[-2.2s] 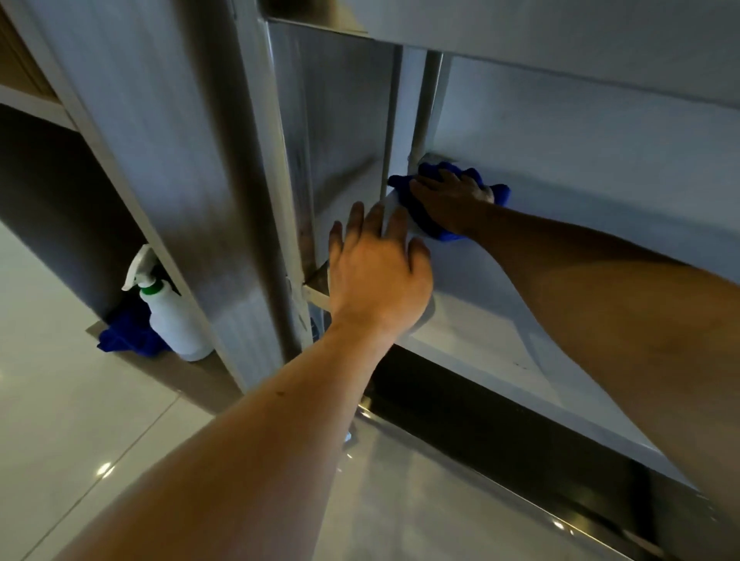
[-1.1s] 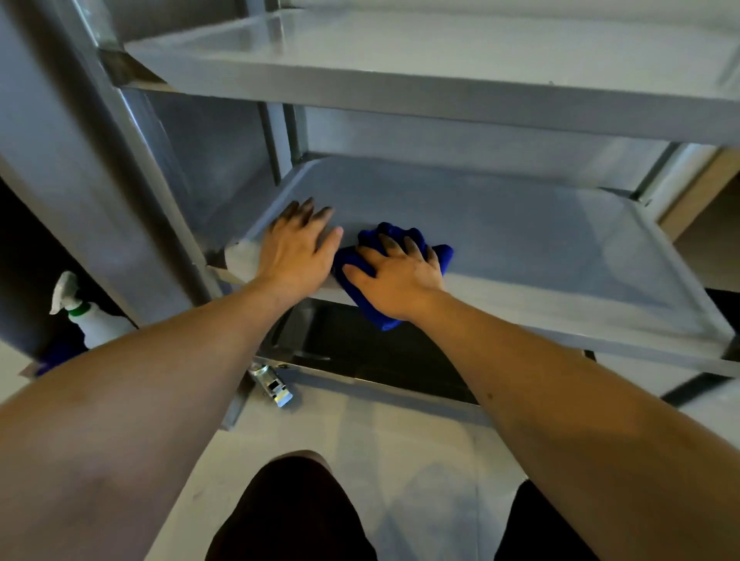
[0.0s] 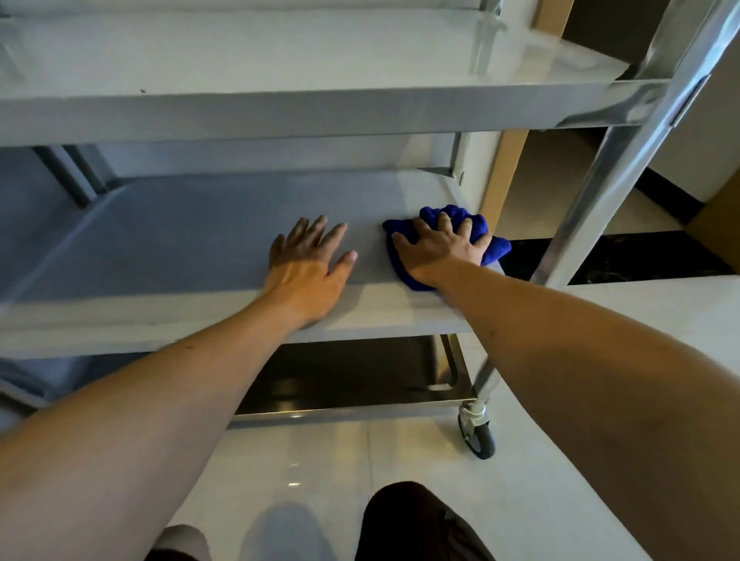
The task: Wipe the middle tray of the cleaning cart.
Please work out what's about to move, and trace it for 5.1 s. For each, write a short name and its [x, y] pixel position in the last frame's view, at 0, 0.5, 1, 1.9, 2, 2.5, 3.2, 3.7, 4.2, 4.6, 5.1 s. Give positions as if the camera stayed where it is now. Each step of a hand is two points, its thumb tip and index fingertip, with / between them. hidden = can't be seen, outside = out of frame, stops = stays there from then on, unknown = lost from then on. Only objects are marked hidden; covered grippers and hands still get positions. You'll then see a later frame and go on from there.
blue cleaning cloth: [444, 244] [413, 193] [249, 203] [188, 228] [232, 226] [425, 240] [148, 270] [168, 306] [424, 288] [419, 330] [312, 413]
left hand: [349, 251]/[341, 217] [287, 233]/[278, 206] [149, 237]/[138, 211] [119, 224]/[105, 199] [157, 223]/[142, 197] [313, 235]/[304, 203] [33, 249]/[15, 215] [126, 227]/[108, 194] [350, 248]/[340, 214] [338, 264]/[326, 232] [253, 295]/[247, 267]
right hand: [398, 231]/[419, 218] [374, 186]/[395, 177] [203, 203]/[225, 193] [138, 231]/[157, 213] [183, 225]/[206, 208] [379, 228]/[406, 219] [68, 277]/[105, 249] [77, 318]/[117, 279] [373, 280]/[394, 255] [380, 326]/[403, 307] [290, 421]/[304, 396]

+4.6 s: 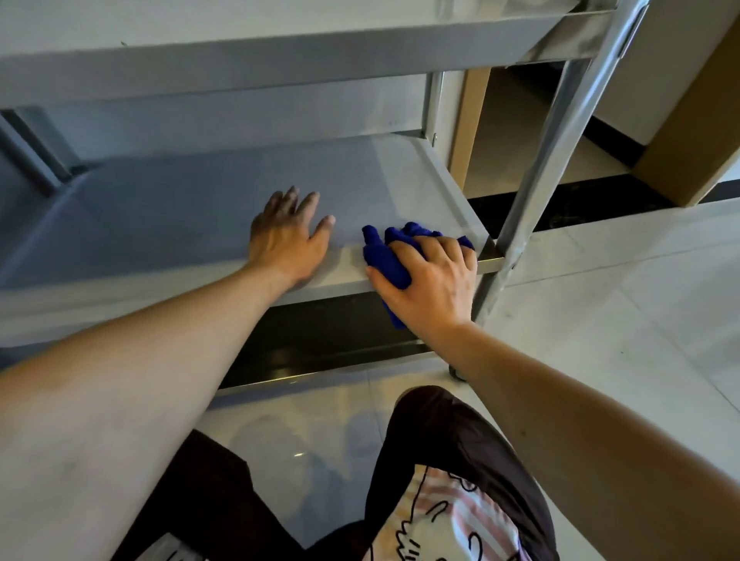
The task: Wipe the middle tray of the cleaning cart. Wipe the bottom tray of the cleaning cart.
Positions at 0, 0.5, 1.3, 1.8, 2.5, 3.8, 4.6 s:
blue cleaning cloth: [410, 264] [321, 355] [364, 334] [396, 326] [386, 257] [369, 322] [341, 250]
left hand: [329, 216]/[312, 189] [256, 247]/[244, 224] [322, 350]/[316, 326] [359, 336]/[355, 321] [361, 330]/[357, 318] [324, 327]/[325, 316] [310, 332]/[309, 328]
right hand: [375, 264]/[393, 247] [303, 364]/[312, 341] [351, 342]/[356, 321] [369, 328]/[379, 309] [356, 258]/[369, 243] [336, 324]/[346, 302] [309, 254]/[324, 239]

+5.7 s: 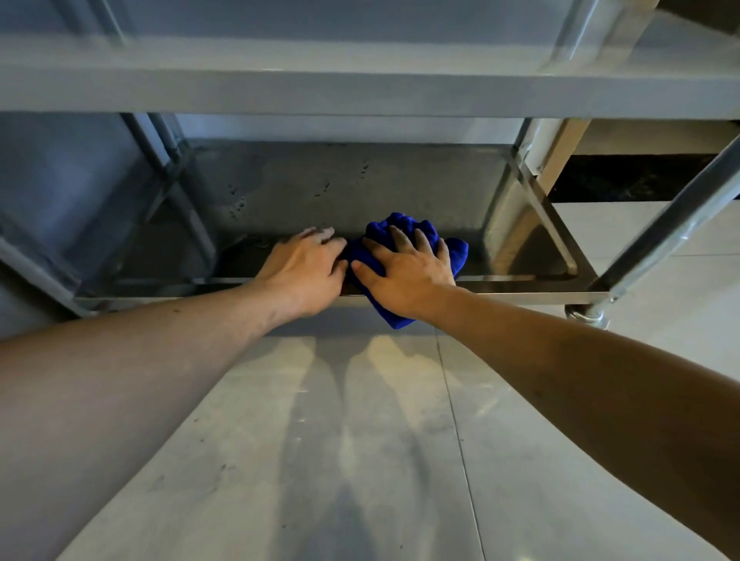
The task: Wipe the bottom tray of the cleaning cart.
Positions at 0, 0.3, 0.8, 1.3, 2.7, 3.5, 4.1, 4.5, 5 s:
blue cleaning cloth: [404, 263] [376, 249] [365, 186] [339, 170] [246, 217] [219, 178] [230, 243] [393, 246] [536, 238]
left hand: [345, 256]/[342, 232] [323, 236]/[318, 218] [276, 220]/[268, 206] [241, 229]/[238, 218] [153, 200]/[150, 190] [128, 202]/[137, 196] [162, 188]/[151, 173] [313, 198]/[294, 176] [407, 219]/[391, 191]
right hand: [356, 260]/[364, 236] [326, 251]/[331, 225] [323, 185]/[339, 170] [295, 169]/[313, 159] [192, 223]/[209, 196] [172, 177]/[190, 162] [163, 255]/[172, 222] [349, 243]/[362, 219] [492, 226]/[513, 205]

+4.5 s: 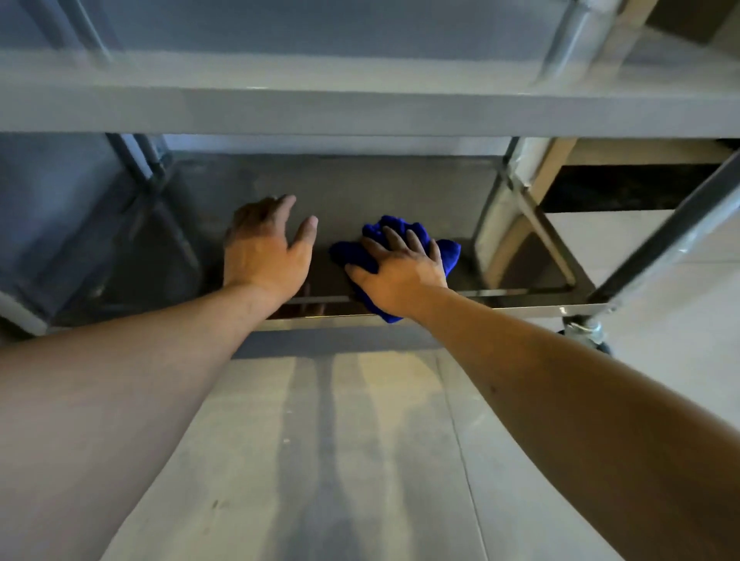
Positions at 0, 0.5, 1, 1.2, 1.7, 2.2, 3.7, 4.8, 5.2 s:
blue cleaning cloth: [393, 263] [536, 253] [349, 221] [246, 230] [284, 207] [461, 202] [275, 181] [488, 246] [397, 259]
left hand: [312, 217]/[290, 193] [409, 237]/[391, 207] [215, 237]/[201, 218] [156, 232]/[141, 214] [247, 195]/[236, 182] [398, 196]/[378, 186] [207, 209]/[192, 195] [416, 221]/[395, 192] [342, 227]/[321, 198]
right hand: [349, 261]/[359, 235] [493, 241]/[512, 219] [295, 215]/[317, 198] [188, 234]/[208, 207] [245, 219]/[243, 193] [424, 193]/[437, 181] [228, 176]/[251, 166] [438, 237]/[455, 216] [341, 260]/[355, 230]

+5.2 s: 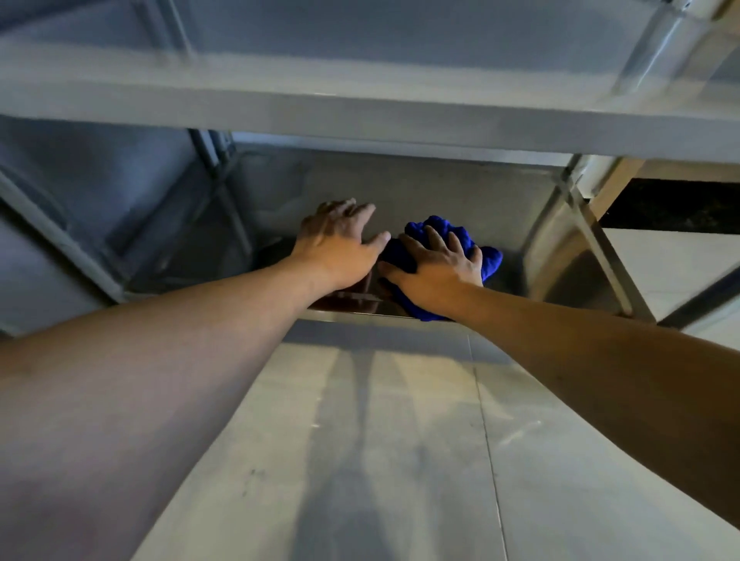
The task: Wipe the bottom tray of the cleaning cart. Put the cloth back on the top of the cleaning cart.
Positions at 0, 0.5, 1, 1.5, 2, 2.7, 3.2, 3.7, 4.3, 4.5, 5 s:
blue cleaning cloth: [438, 264] [251, 281] [241, 294] [425, 253] [419, 276] [307, 231] hidden hidden hidden hidden hidden
left hand: [387, 228]/[369, 198] [217, 224]/[200, 194] [236, 207]/[221, 178] [357, 204]/[337, 178] [338, 238]/[316, 221] outside/[91, 13] unknown
right hand: [382, 259]/[399, 231] [172, 299]/[200, 251] [202, 321]/[190, 271] [388, 249]/[398, 225] [386, 270]/[400, 253] [207, 174]/[269, 181] unknown

